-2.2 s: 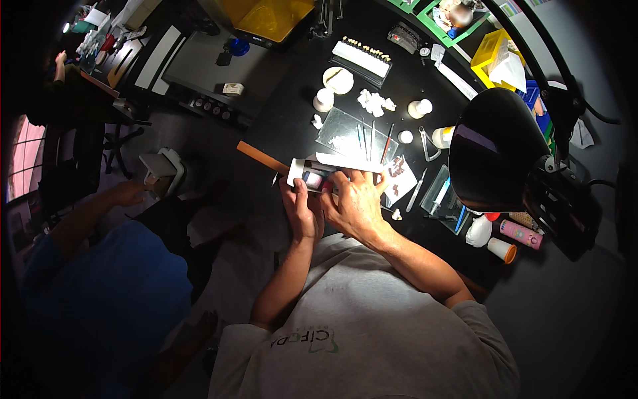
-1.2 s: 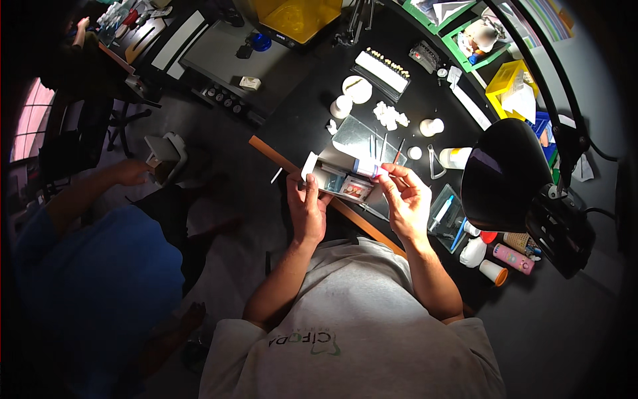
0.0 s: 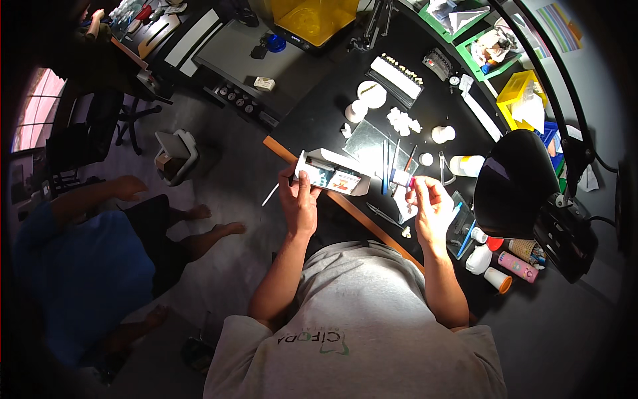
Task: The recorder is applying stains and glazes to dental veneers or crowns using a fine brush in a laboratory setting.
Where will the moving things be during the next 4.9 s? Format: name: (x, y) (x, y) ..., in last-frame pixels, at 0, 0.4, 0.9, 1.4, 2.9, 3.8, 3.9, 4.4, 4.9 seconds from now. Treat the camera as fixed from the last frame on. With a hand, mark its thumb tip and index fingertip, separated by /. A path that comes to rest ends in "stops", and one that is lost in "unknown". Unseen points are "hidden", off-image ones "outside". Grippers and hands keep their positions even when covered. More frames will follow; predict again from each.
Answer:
white open cardboard box: (333, 173) (332, 172) (322, 155) (318, 152) stops
small bottle with pink cap: (403, 179) (398, 179) (394, 183) (398, 185) (397, 198) stops
small red and white packet: (343, 182) (344, 181) (328, 165) stops
left hand: (300, 172)/(297, 165) (296, 170)/(294, 164) (293, 148)/(288, 147) (291, 144)/(283, 141) (392, 207)/(391, 187) stops
right hand: (415, 181)/(411, 179) (412, 178)/(406, 180) (410, 180)/(403, 184) (411, 183)/(406, 187) (413, 194)/(404, 194) (406, 194)/(402, 190) unknown

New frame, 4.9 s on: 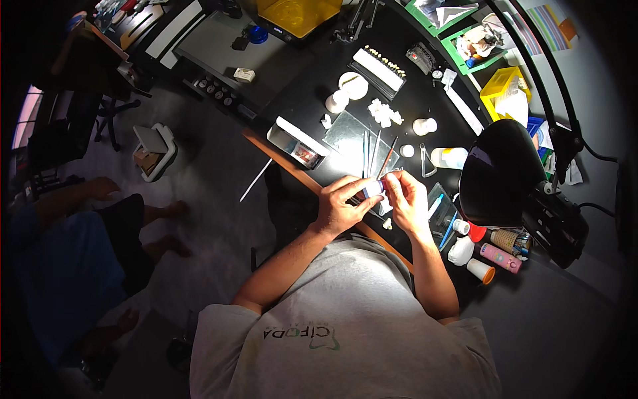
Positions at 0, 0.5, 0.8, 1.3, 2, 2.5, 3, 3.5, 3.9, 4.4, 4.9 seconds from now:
small bottle with pink cap: (375, 188) (373, 189) (369, 188) (368, 189) (401, 177) (399, 171) (415, 168) (465, 200) (467, 190) (412, 191) (410, 193)
left hand: (377, 196)/(372, 178) (373, 196)/(372, 182) (369, 197)/(367, 183) (363, 196)/(358, 180) (253, 97)/(230, 92) (254, 86)/(232, 76) (239, 92)/(218, 85) (221, 150)/(205, 155) (238, 150)/(230, 147) (241, 160)/(234, 154) (253, 169)/(244, 162)
right hand: (385, 178)/(382, 183) (377, 184)/(379, 184) (372, 186)/(374, 182) (355, 196)/(366, 188) (390, 179)/(398, 173) (389, 173)/(399, 168) (415, 170)/(429, 163) (461, 189)/(476, 190) (460, 187)/(470, 184) (405, 198)/(418, 182) (405, 200)/(416, 185)

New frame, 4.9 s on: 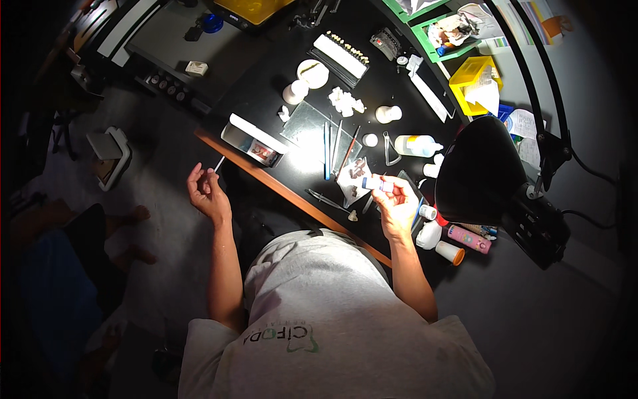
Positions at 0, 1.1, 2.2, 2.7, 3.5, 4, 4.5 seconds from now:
small bottle with pink cap: (377, 185) (364, 194) (355, 177) (257, 195) (238, 158) (240, 160) (241, 163)
small red and white packet: (262, 152) (262, 152) (262, 152) (262, 152) (262, 152) (269, 143) (273, 137)
left hand: (209, 169)/(199, 163) (321, 202)/(320, 181) (352, 178)/(356, 188) (244, 192)/(259, 199) (252, 151)/(240, 154) stops
right hand: (372, 192)/(383, 176) (359, 204)/(370, 187) (360, 180)/(360, 196) (332, 203)/(338, 204) (274, 166)/(276, 150) (281, 150)/(284, 148) (285, 144)/(289, 142)

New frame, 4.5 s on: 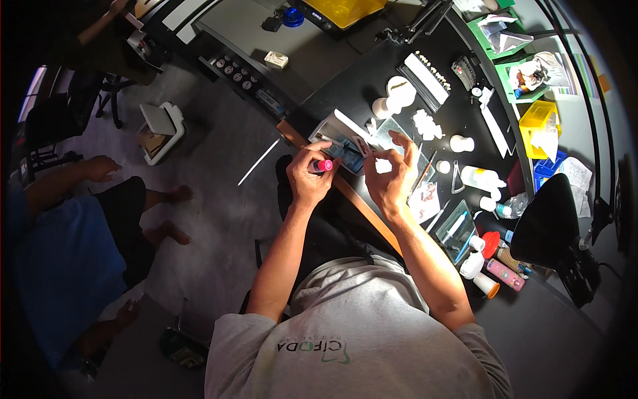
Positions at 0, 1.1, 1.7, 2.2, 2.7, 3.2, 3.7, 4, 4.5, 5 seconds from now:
small bottle with pink cap: (321, 167) (324, 163) (327, 153) (349, 164) (404, 177) (382, 179) (371, 173) (369, 173) (399, 192) (399, 192)
black syringe with white label: hidden hidden (363, 120) (420, 196) (433, 218) (436, 225) (452, 227) (453, 228) (443, 227) (441, 229)
small red and white packet: (362, 148) hidden hidden hidden (348, 148) stops
left hand: (336, 159)/(323, 159) (337, 155)/(325, 158) (334, 151)/(329, 148) (370, 170)/(365, 172) (419, 190)/(418, 186) (385, 185)/(382, 180) (373, 179)/(375, 167) (370, 181)/(371, 163) (422, 212)/(425, 204) (427, 211)/(431, 207)
right hand: (371, 157)/(376, 156) (346, 145)/(348, 133) (364, 131)/(361, 118) (416, 198)/(414, 192) (435, 217)/(430, 204) (443, 212)/(437, 206) (457, 217)/(449, 216) (456, 216)/(449, 215) (452, 233)/(446, 229) (449, 235)/(443, 228)

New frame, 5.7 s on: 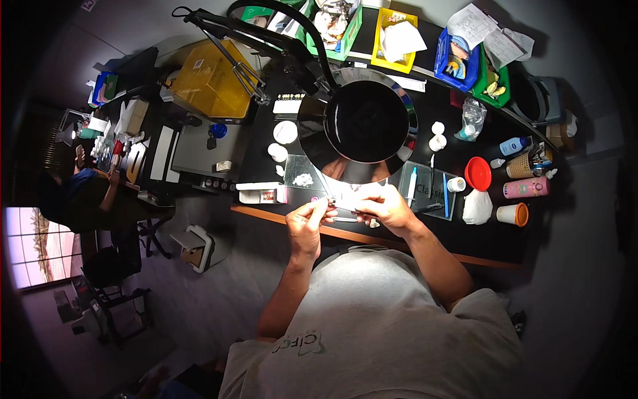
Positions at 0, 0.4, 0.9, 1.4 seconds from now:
small bottle with pink cap: (315, 200) (315, 200) (315, 200) (295, 208)
black syringe with white label: (351, 205) (353, 206) (380, 205) (366, 205)
left hand: (321, 202)/(327, 197) (319, 202)/(325, 197) (300, 217)/(292, 208) (308, 209)/(298, 201)
right hand: (354, 200)/(348, 203) (362, 187)/(350, 197) (374, 194)/(370, 193) (360, 204)/(358, 202)

